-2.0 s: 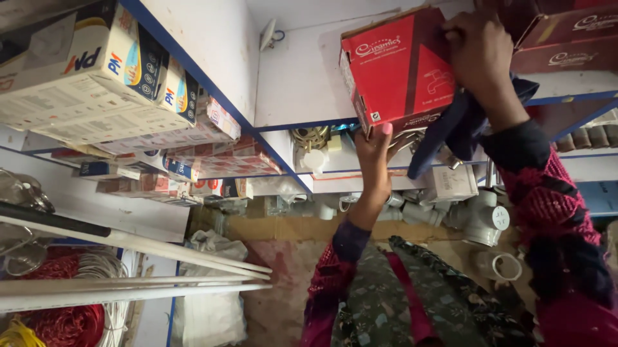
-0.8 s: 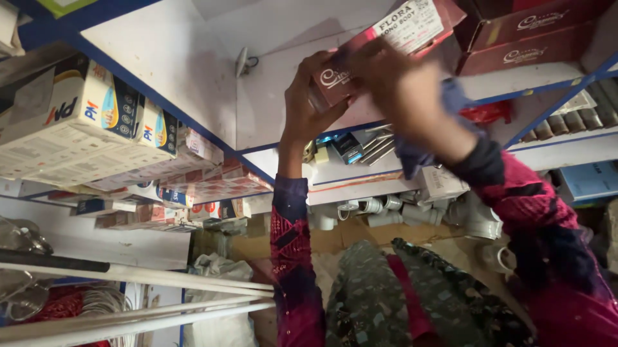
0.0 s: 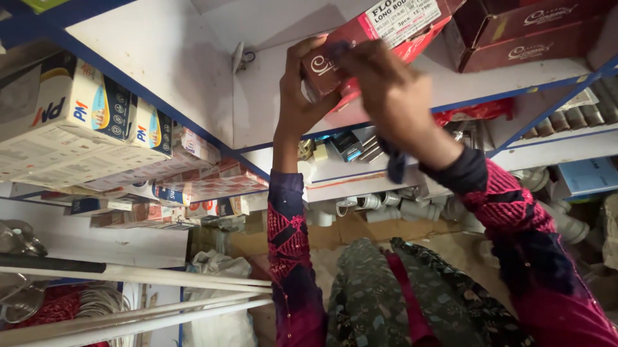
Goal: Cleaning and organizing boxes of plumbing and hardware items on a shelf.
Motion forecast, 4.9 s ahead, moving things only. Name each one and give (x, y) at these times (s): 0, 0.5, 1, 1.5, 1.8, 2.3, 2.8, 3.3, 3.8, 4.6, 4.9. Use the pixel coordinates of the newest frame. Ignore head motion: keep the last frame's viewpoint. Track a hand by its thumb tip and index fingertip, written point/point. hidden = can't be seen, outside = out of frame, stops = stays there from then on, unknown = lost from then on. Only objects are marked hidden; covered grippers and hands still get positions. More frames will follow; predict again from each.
red Ciramics faucet box: (379, 40) (383, 39) (383, 46) (379, 50) (378, 49) (354, 65) (363, 65) (358, 67) (371, 55) (338, 55) (343, 36)
dark blue cloth: (394, 149) (414, 122) (391, 140) (418, 130) (438, 116) (416, 128) (392, 159) (388, 153) (378, 166) (372, 134) (382, 152)
left hand: (345, 87)/(318, 40) (340, 83)/(317, 43) (351, 96)/(324, 44) (348, 97)/(323, 44) (344, 98)/(319, 47) (317, 119)/(274, 81) (351, 101)/(328, 45) (346, 104)/(333, 79) (348, 98)/(328, 66) (328, 96)/(285, 50) (319, 73)/(277, 35)
right hand: (372, 68)/(348, 56) (343, 85)/(322, 66) (379, 69)/(354, 45) (470, 27)/(470, 2) (427, 55)/(442, 29) (414, 65)/(427, 38) (367, 95)/(361, 64) (370, 88)/(361, 84) (360, 111)/(348, 106) (394, 45)/(379, 20) (329, 80)/(310, 67)

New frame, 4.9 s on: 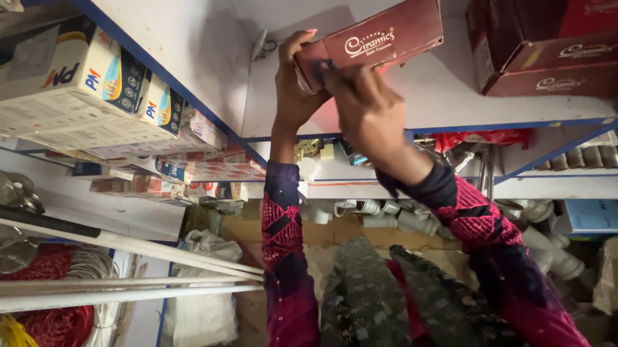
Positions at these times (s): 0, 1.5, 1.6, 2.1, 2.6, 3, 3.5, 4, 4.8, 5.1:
red Ciramics faucet box: (372, 43) hidden (387, 39) (369, 61) (350, 62) (357, 81) (337, 77) (339, 81) (341, 82) (344, 79)
dark blue cloth: (394, 164) (428, 132) (433, 133) (383, 154) (380, 139) (366, 148) (367, 163) (360, 157) (384, 151) (397, 150)
right hand: (353, 85)/(336, 70) (444, 35)/(447, 27) (459, 34)/(463, 29) (380, 77)/(371, 59) (319, 99)/(298, 66) (378, 84)/(366, 63) (385, 58)/(392, 52) (387, 58)/(395, 55) (347, 84)/(344, 80) (359, 88)/(350, 90)

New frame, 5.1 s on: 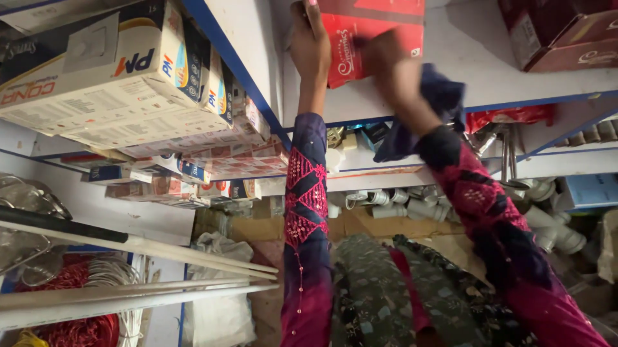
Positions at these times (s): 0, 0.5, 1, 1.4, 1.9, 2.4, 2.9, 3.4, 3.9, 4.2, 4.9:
red Ciramics faucet box: (372, 37) (373, 34) (367, 32) (380, 30) (381, 39) (385, 50) (420, 29) (368, 51) (377, 54) (381, 32) (371, 47)
dark blue cloth: (430, 111) (424, 123) (432, 98) (423, 96) (400, 110) (442, 89) (459, 93) (441, 88) (393, 111) (378, 117) (380, 113)
left hand: (311, 3)/outside (316, 4)/outside (320, 9)/outside (356, 34)/(313, 15) (368, 63)/(327, 31) (395, 53)/outside (385, 47)/outside (341, 86)/(337, 47) (335, 103)/(319, 71) (336, 91)/(317, 62) (334, 95)/(316, 69)
right hand: (387, 46)/(377, 48) (411, 51)/(410, 44) (411, 12)/(397, 17) (408, 1)/outside (388, 15)/(383, 10) outside (542, 1)/outside (432, 13)/outside (425, 45)/(392, 28) (377, 62)/(353, 51) (402, 43)/(386, 24)

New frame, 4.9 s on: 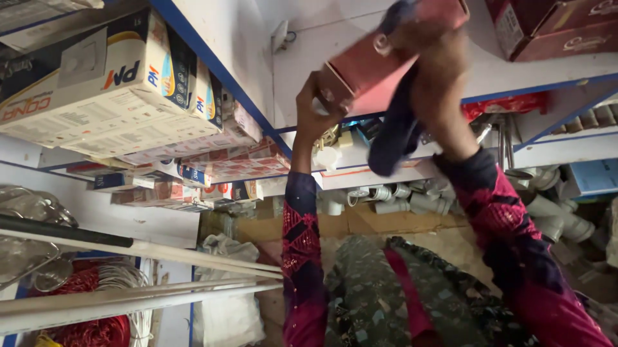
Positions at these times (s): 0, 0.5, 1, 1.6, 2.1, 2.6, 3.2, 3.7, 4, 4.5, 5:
red Ciramics faucet box: (386, 58) (360, 46) (358, 51) (354, 59) (354, 58) (416, 89) (418, 139) (399, 186) (364, 249) outside outside
dark blue cloth: (398, 125) (401, 100) (410, 107) (380, 133) (378, 145) (433, 189) hidden hidden hidden hidden outside
left hand: (348, 105)/(330, 80) (342, 99)/(323, 81) (350, 103)/(324, 73) (351, 102)/(321, 74) (349, 99)/(321, 71) (359, 131)/(349, 97) (377, 162)/(342, 148) (366, 227)/(333, 210) (328, 311)/(322, 293) outside outside
right hand: (420, 55)/(405, 37) (352, 71)/(340, 58) (364, 91)/(350, 64) (380, 99)/(396, 61) (386, 129)/(369, 119) (502, 114)/(448, 110) (466, 154)/(456, 137) (450, 178)/(429, 168) (399, 220)/(383, 216) outside outside

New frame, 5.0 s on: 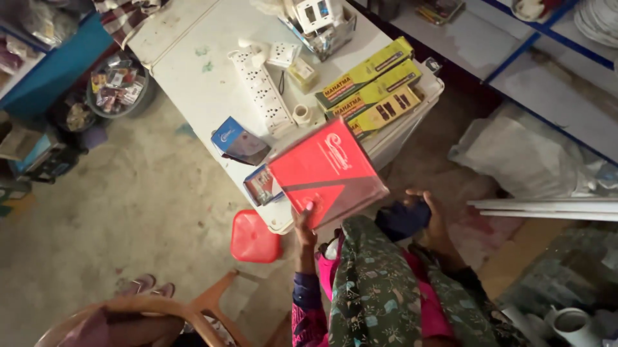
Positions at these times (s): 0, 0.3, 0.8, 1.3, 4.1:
red Ciramics faucet box: (326, 173) (339, 113) (322, 79) (298, 73) hidden
dark blue cloth: (403, 219) (410, 218) (418, 233) (425, 211) outside
left hand: (313, 211)/(307, 199) (316, 148)/(309, 137) (313, 105)/(299, 105) (300, 100)/(278, 98) unknown
right hand: (428, 194)/(411, 193) (431, 193)/(423, 190) (455, 220)/(445, 216) (464, 200)/(454, 195) outside

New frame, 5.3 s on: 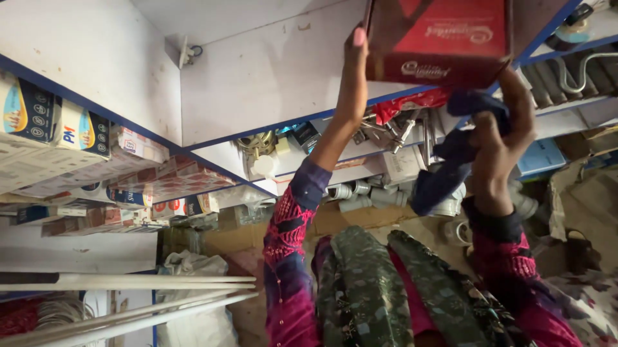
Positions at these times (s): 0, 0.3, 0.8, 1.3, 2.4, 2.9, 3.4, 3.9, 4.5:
dark blue cloth: (454, 154) (451, 164) (412, 185) (397, 124) hidden (327, 112) (342, 107) (347, 112) (359, 115)
red Ciramics faucet box: (439, 40) (432, 48) (386, 81) (309, 77) (266, 72) (280, 66) (304, 54) (312, 58) (304, 65)
left hand: (360, 39)/(365, 20) (369, 25)/(377, 15) (351, 112)/(334, 76) (281, 80)/(255, 66) (240, 82)/(220, 56) (241, 85)/(225, 57) (146, 90)/(204, 30) (123, 82)/(186, 15) (269, 86)/(246, 54)
right hand: (484, 117)/(509, 70) (499, 104)/(494, 87) (433, 126)/(434, 128) (444, 81)/(452, 67) unknown

